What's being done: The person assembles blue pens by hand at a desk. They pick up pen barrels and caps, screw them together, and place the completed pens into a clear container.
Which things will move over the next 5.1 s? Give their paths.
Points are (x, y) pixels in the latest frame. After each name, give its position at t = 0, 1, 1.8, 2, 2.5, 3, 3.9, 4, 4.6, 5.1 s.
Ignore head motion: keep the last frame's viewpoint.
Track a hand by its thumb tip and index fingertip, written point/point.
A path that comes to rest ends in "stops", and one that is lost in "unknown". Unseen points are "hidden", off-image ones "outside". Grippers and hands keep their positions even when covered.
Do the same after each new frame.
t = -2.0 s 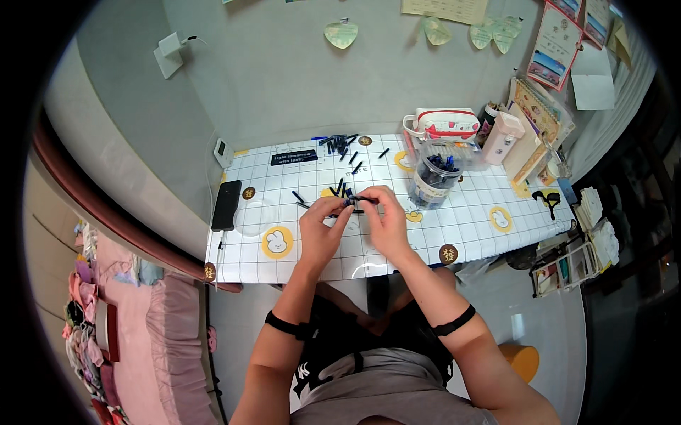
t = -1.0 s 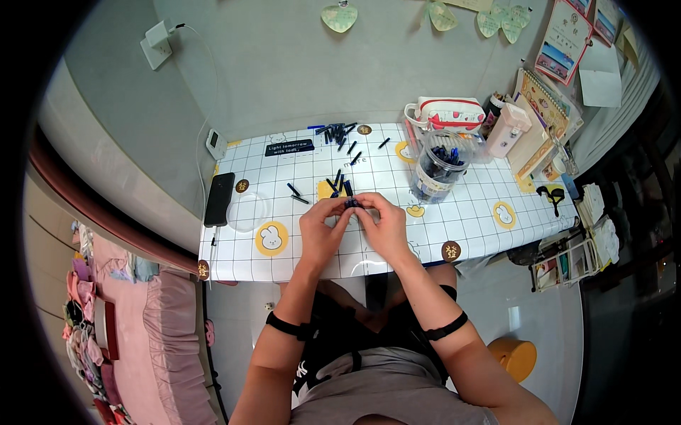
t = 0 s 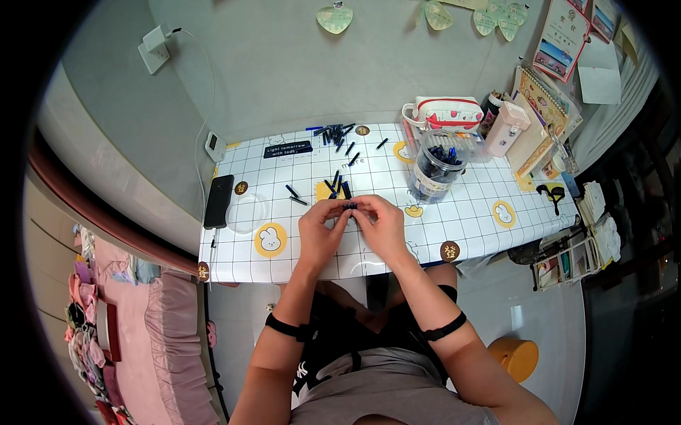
bunch of dark blue pen parts: (350, 206) (352, 208) (447, 157) (455, 147) hidden hidden hidden hidden hidden hidden
left hand: (348, 212)/(345, 201) (347, 213)/(343, 205) (437, 162)/(440, 153) (445, 151)/(448, 144) (410, 147)/(414, 135) (296, 208)/(303, 186) (318, 205)/(321, 195) (319, 205)/(323, 196) (323, 206)/(320, 196) (324, 207)/(320, 201)
right hand: (354, 212)/(354, 199) (355, 212)/(355, 203) (450, 162)/(451, 152) (457, 152)/(459, 143) (449, 153)/(449, 142) (346, 208)/(346, 184) (355, 207)/(349, 204) (355, 207)/(349, 205) (352, 207)/(348, 203) (353, 206)/(342, 195)

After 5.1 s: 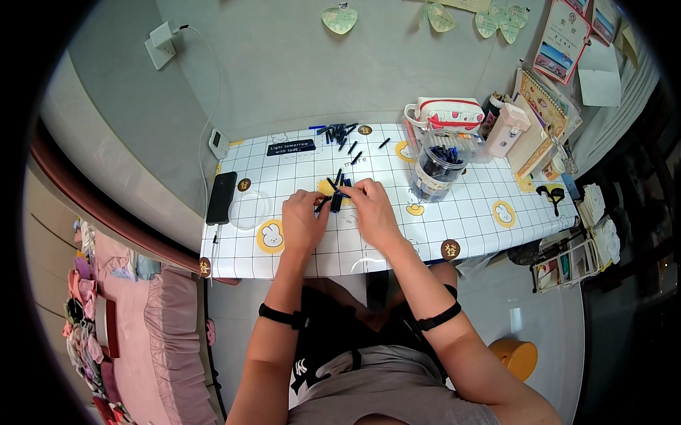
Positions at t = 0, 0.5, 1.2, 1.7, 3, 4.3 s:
bunch of dark blue pen parts: (335, 203) (338, 204) (340, 205) (340, 208) (350, 200) (349, 195)
left hand: (327, 204)/(323, 199) (337, 207)/(331, 200) (334, 208)/(332, 201) (331, 209)/(331, 199) (342, 211)/(343, 205) (346, 204)/(343, 195)
right hand: (355, 204)/(345, 193) (351, 199)/(355, 193) (346, 208)/(347, 202) (345, 215)/(344, 207) (367, 198)/(363, 195) (353, 203)/(357, 194)

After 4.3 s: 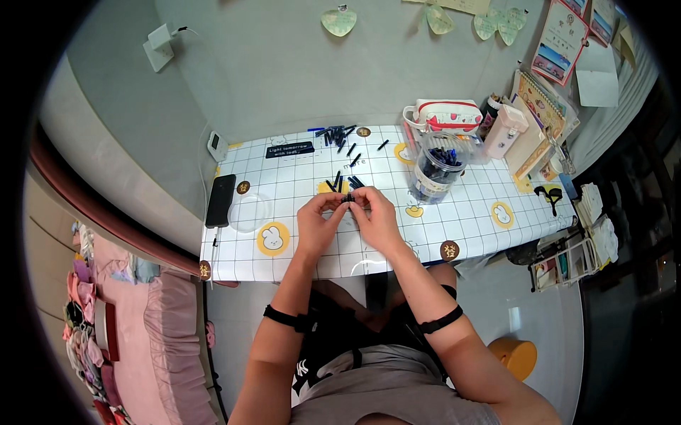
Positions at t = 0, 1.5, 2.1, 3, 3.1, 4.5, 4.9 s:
left hand: (345, 206)/(342, 197) (345, 207)/(344, 197) (345, 207)/(344, 194) (345, 204)/(345, 195) (347, 201)/(347, 192) (366, 152)/(356, 135) (330, 157)/(304, 144)
right hand: (352, 205)/(356, 196) (354, 207)/(354, 198) (354, 206)/(352, 192) (353, 204)/(353, 196) (356, 201)/(356, 193) (417, 166)/(417, 155) (345, 173)/(373, 154)

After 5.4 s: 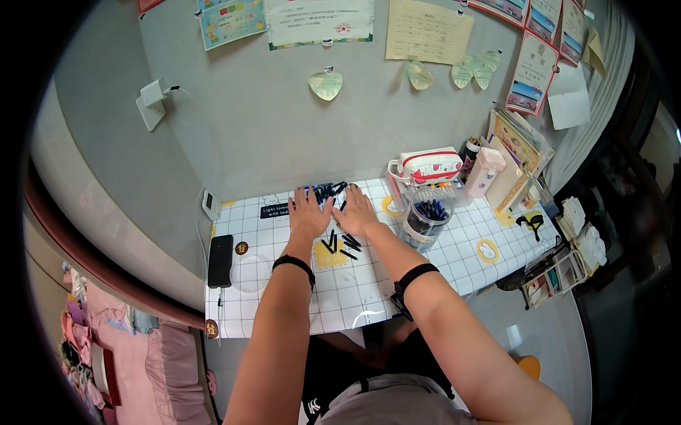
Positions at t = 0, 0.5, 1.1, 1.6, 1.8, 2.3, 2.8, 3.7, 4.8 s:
pile of dark blue pen parts: (328, 192) (325, 192) (321, 193) (321, 194) (323, 196) (328, 218) (337, 234) (338, 241) (328, 252)
bright blue pen part: hidden hidden (321, 186) (320, 188) (322, 192) (324, 201) (323, 207) (320, 218) (320, 218)
left hand: (329, 201)/(305, 188) (328, 199)/(309, 185) (324, 198)/(309, 184) (324, 198)/(311, 188) (324, 199)/(317, 190) (323, 207)/(325, 197) (326, 222)/(328, 212) (321, 230)/(320, 222) (302, 251)/(300, 233)
right hand: (330, 210)/(347, 188) (332, 202)/(340, 182) (328, 202)/(333, 184) (326, 202)/(329, 186) (326, 202)/(327, 186) (327, 203)/(323, 193) (325, 215)/(324, 206) (351, 214)/(336, 222) (330, 244)/(337, 231)

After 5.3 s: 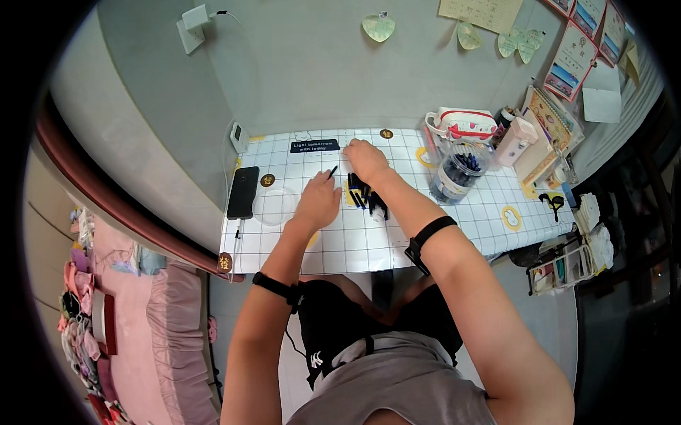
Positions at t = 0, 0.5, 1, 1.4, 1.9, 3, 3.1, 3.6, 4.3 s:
bright blue pen part: (368, 155) (377, 154) (385, 154) (398, 198) stops
single dark pen part: (332, 172) (332, 172) (351, 171) (365, 170) (380, 169) (342, 173) stops
bunch of dark blue pen parts: hidden hidden hidden hidden hidden (354, 199) (347, 198) (347, 195) (373, 197)
left hand: (340, 190)/(334, 182) (350, 196)/(340, 174) (361, 175)/(364, 166) (365, 170)/(366, 168) (370, 171)/(369, 167) (347, 200)/(336, 203) (347, 199)/(337, 202) (344, 204)/(331, 196) (370, 207)/(367, 199)
right hand: (359, 162)/(350, 155) (367, 160)/(355, 150) (380, 156)/(385, 153) (400, 201)/(406, 200) (383, 217)/(391, 207) (361, 205)/(365, 199) (356, 202)/(360, 197) (355, 203)/(358, 199) (377, 209)/(383, 204)

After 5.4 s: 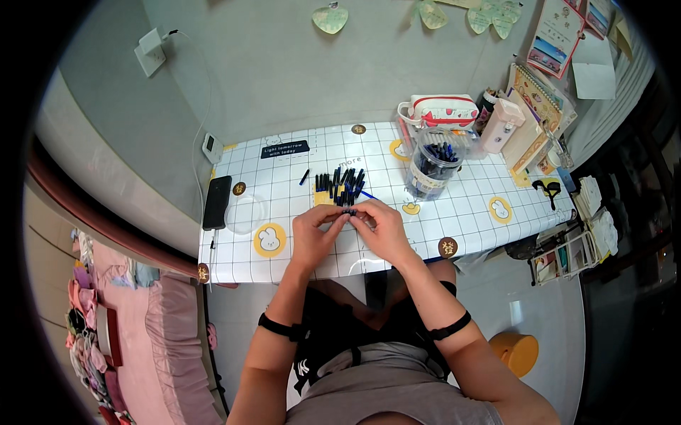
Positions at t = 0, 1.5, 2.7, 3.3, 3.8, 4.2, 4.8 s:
bunch of dark blue pen parts: (349, 211) (350, 215) (438, 158) hidden hidden hidden hidden
left hand: (344, 218)/(341, 208) (345, 221)/(344, 211) (429, 162)/(436, 153) (389, 136)/(396, 125) (317, 202)/(325, 191) (325, 211)/(338, 197) (328, 212)/(340, 202)
right hand: (352, 219)/(352, 208) (352, 221)/(352, 206) (443, 165)/(443, 155) (444, 159)/(443, 148) (361, 202)/(351, 192) (356, 205)/(350, 198) (355, 207)/(350, 201)

